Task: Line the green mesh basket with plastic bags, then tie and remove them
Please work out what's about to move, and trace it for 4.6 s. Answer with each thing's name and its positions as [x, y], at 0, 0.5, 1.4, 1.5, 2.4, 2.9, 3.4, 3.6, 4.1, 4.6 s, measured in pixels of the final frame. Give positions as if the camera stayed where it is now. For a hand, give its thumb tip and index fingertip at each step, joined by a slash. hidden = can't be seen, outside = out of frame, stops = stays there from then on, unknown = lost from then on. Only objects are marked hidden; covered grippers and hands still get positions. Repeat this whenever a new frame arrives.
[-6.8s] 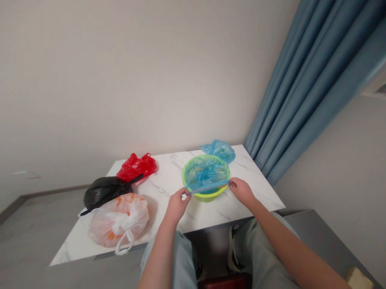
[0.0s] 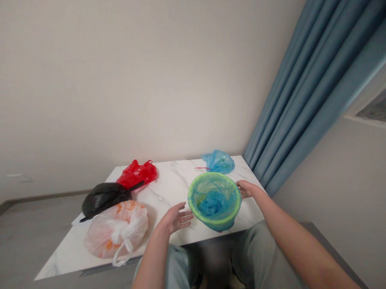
left hand: [186, 203]/[186, 206] [191, 202]/[191, 206] [191, 200]/[189, 204] [193, 198]/[189, 203] [181, 193]/[179, 188] [181, 204]/[182, 206] [184, 205]/[184, 210] [184, 205]/[185, 209] [184, 205]/[184, 208] [182, 206]/[181, 206]

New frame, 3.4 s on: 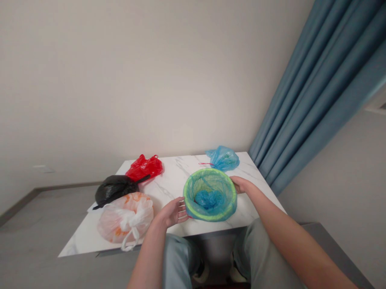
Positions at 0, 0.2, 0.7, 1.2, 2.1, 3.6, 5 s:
green mesh basket: [210, 196] [210, 196] [210, 196] [210, 196] [214, 197] [214, 198] [217, 203]
left hand: [186, 199]/[187, 204] [187, 199]/[188, 203] [186, 199]/[187, 202] [184, 200]/[183, 200] [193, 199]/[192, 213] [192, 186]/[191, 187] [190, 204]/[191, 205]
right hand: [224, 180]/[227, 184] [225, 179]/[226, 184] [225, 179]/[225, 182] [227, 175]/[227, 177] [225, 173]/[224, 171] [234, 191]/[240, 196] [224, 177]/[224, 179]

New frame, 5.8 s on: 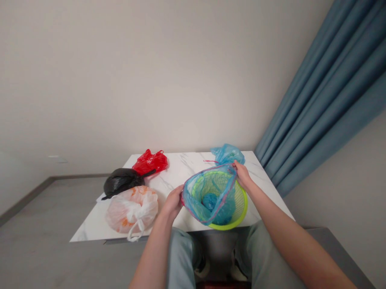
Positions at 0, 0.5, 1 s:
left hand: [186, 186]/[188, 188] [191, 191]/[188, 179] [189, 193]/[187, 192]
right hand: [234, 160]/[232, 166] [244, 158]/[244, 162] [250, 159]/[251, 160]

